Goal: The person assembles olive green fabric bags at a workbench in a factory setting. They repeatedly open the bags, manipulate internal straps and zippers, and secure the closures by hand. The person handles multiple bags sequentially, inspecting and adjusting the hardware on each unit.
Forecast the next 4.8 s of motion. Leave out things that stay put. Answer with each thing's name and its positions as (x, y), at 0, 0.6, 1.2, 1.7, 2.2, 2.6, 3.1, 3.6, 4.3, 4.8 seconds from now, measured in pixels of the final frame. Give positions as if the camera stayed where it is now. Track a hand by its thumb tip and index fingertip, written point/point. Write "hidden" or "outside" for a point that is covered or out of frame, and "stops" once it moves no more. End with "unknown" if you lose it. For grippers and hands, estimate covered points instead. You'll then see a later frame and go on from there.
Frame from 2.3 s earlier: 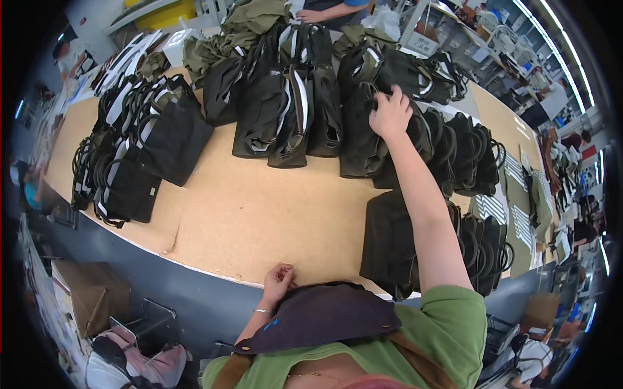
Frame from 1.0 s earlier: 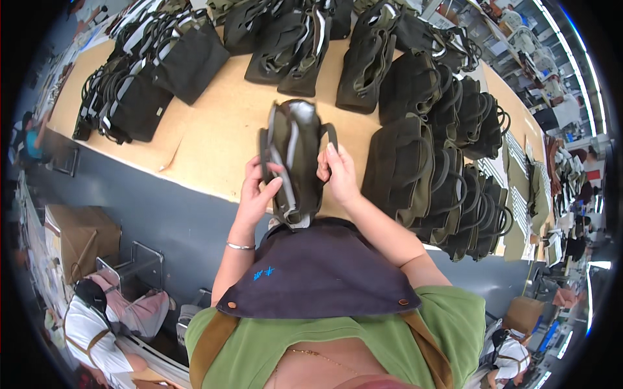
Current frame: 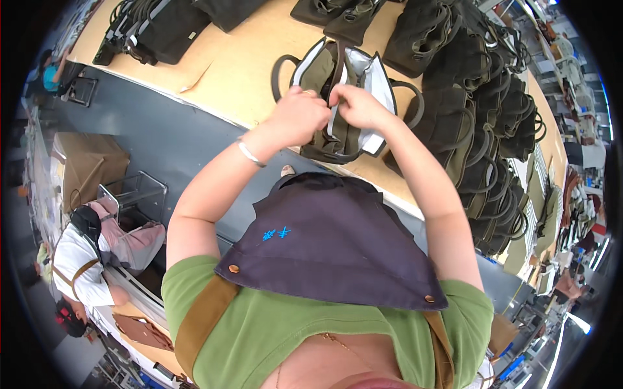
olive green fabric bag with handles: (339, 102) (340, 102) (340, 104) (350, 120) (347, 123) (347, 125) (348, 126) (350, 125) (354, 126) (355, 126)
left hand: (308, 124)/(314, 128) (307, 117)/(316, 119) (349, 166)/(351, 159) (353, 139)/(354, 123) (347, 130)/(345, 116) (355, 123)/(347, 114) (357, 123)/(349, 115) (357, 121)/(349, 115) (361, 125)/(354, 120) (365, 125)/(355, 121)
right hand: (344, 110)/(332, 103) (352, 131)/(343, 129) (354, 127)/(360, 123) (354, 83)/(364, 85) (368, 105)/(367, 101) (370, 110)/(361, 108) (374, 110)/(364, 111) (378, 118)/(370, 113) (382, 97)/(372, 109) (381, 109)/(374, 115)

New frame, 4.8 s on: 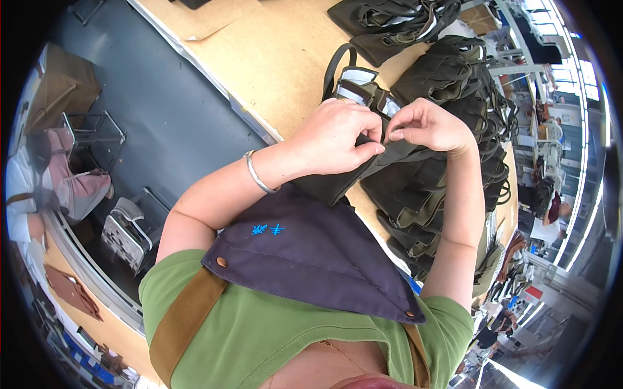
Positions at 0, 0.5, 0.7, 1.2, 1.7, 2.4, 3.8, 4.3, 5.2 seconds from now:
left hand: (377, 148)/(370, 142) (376, 149)/(369, 143) (375, 147)/(366, 142) (375, 148)/(366, 143) (370, 146)/(379, 124) (375, 151)/(371, 143) (383, 129)/(371, 130) (383, 131)/(372, 132) (379, 140)/(371, 138)
right hand: (395, 139)/(386, 141) (391, 140)/(385, 141) (395, 138)/(386, 142) (394, 144)/(388, 144) (393, 152)/(387, 147) (405, 135)/(389, 133) (398, 120)/(391, 118) (398, 124)/(394, 122) (392, 132)/(391, 127)

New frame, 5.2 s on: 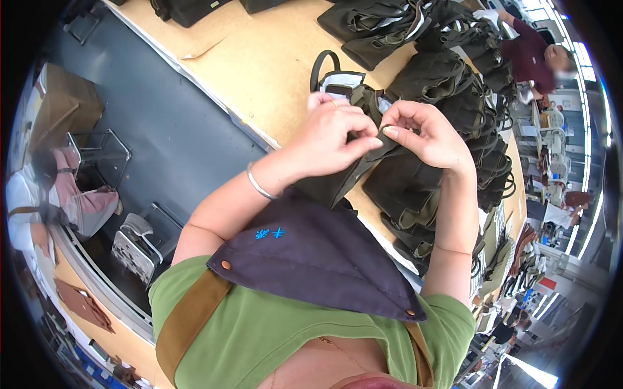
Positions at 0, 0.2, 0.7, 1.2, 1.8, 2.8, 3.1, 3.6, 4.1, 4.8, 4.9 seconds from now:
olive green fabric bag with handles: (347, 142) (340, 141) (336, 110) (337, 110) (350, 146) stops
left hand: (372, 143)/(364, 142) (315, 106)/(325, 105) (319, 163)/(317, 152) (304, 139)/(313, 141) (339, 135)/(341, 127) (334, 133)/(334, 119) (336, 133)/(334, 117) (335, 138)/(331, 119) (345, 126)/(344, 117) (346, 145)/(353, 136) (346, 149)/(353, 140)
right hand: (383, 134)/(383, 130) (368, 144)/(372, 136) (378, 154)/(380, 148) (345, 142)/(341, 138) (363, 147)/(362, 141) (358, 138)/(355, 139) (362, 137)/(356, 136) (362, 143)/(355, 140) (362, 139)/(361, 139) (363, 130)/(360, 133) (362, 127)/(360, 131)

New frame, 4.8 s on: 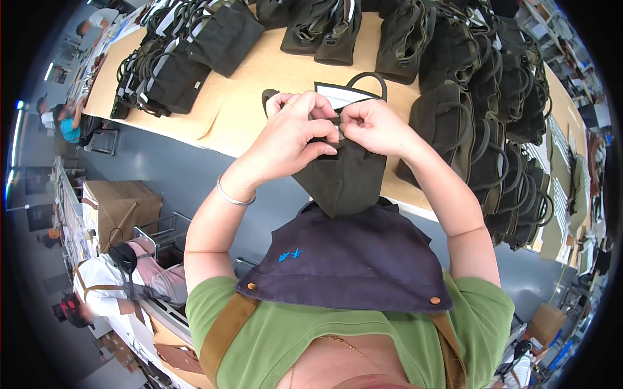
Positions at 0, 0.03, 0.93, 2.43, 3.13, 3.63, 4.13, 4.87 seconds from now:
left hand: (331, 154)/(329, 144) (331, 156)/(330, 147) (327, 148)/(323, 136) (329, 154)/(325, 143) (337, 137)/(329, 134) (339, 132)/(331, 131) (336, 131)/(329, 127) (331, 133)/(331, 130)
right hand: (347, 130)/(348, 133) (346, 128)/(348, 132) (348, 143)/(343, 142) (347, 156)/(347, 153) (351, 135)/(351, 136) (357, 136)/(354, 136) (354, 136)/(354, 137) (342, 153)/(352, 152)

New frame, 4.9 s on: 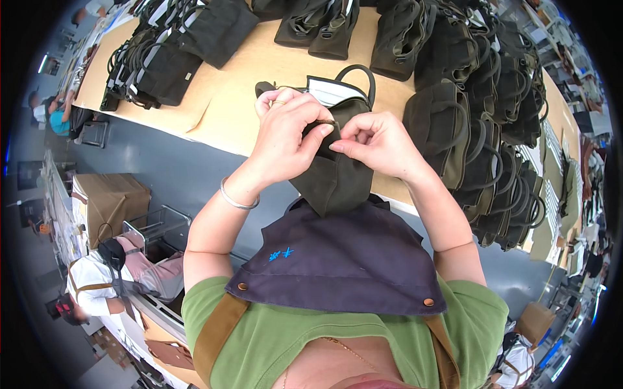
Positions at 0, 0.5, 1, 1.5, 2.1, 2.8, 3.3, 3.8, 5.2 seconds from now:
left hand: (325, 128)/(324, 125) (335, 130)/(334, 124) (341, 126)/(338, 115) (352, 130)/(345, 124) (343, 128)/(337, 124) (337, 130)/(344, 124) (331, 129)/(333, 128) (338, 125)/(337, 123) (322, 153)/(320, 137)
right hand: (335, 149)/(345, 149) (340, 142)/(350, 145) (359, 131)/(357, 130) (365, 125)/(361, 129) (358, 132)/(357, 129) (352, 138)/(349, 133) (337, 142)/(342, 139) (345, 141)/(350, 137) (366, 156)/(363, 137)

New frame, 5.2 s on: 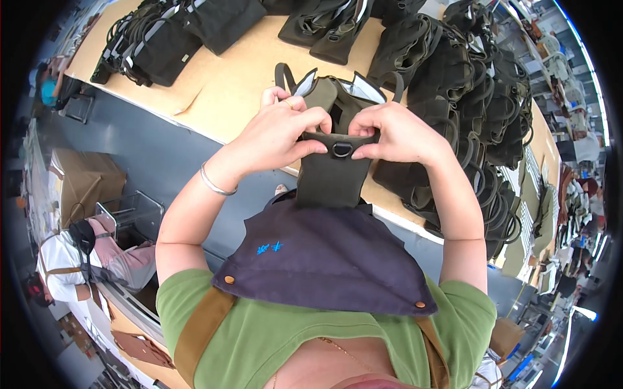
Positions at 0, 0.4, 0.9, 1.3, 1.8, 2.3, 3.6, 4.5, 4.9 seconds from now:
olive green fabric bag with handles: (336, 141) (335, 148) (328, 156) (326, 160) (326, 159) (332, 124) (318, 124) stops
left hand: (318, 150)/(320, 133) (326, 150)/(324, 143) (321, 133)/(324, 127) (313, 138)/(315, 138) (319, 140)/(318, 139) (326, 166)/(327, 163) (261, 113)/(254, 97) (295, 138)/(297, 129) (310, 120)/(303, 113)
right hand: (360, 158)/(360, 139) (362, 144)/(357, 140) (364, 138)/(354, 134) (357, 140)/(352, 138) (343, 140)/(338, 137) (345, 173)/(354, 165) (392, 119)/(382, 120) (343, 145)/(344, 141) (331, 151)/(336, 147)

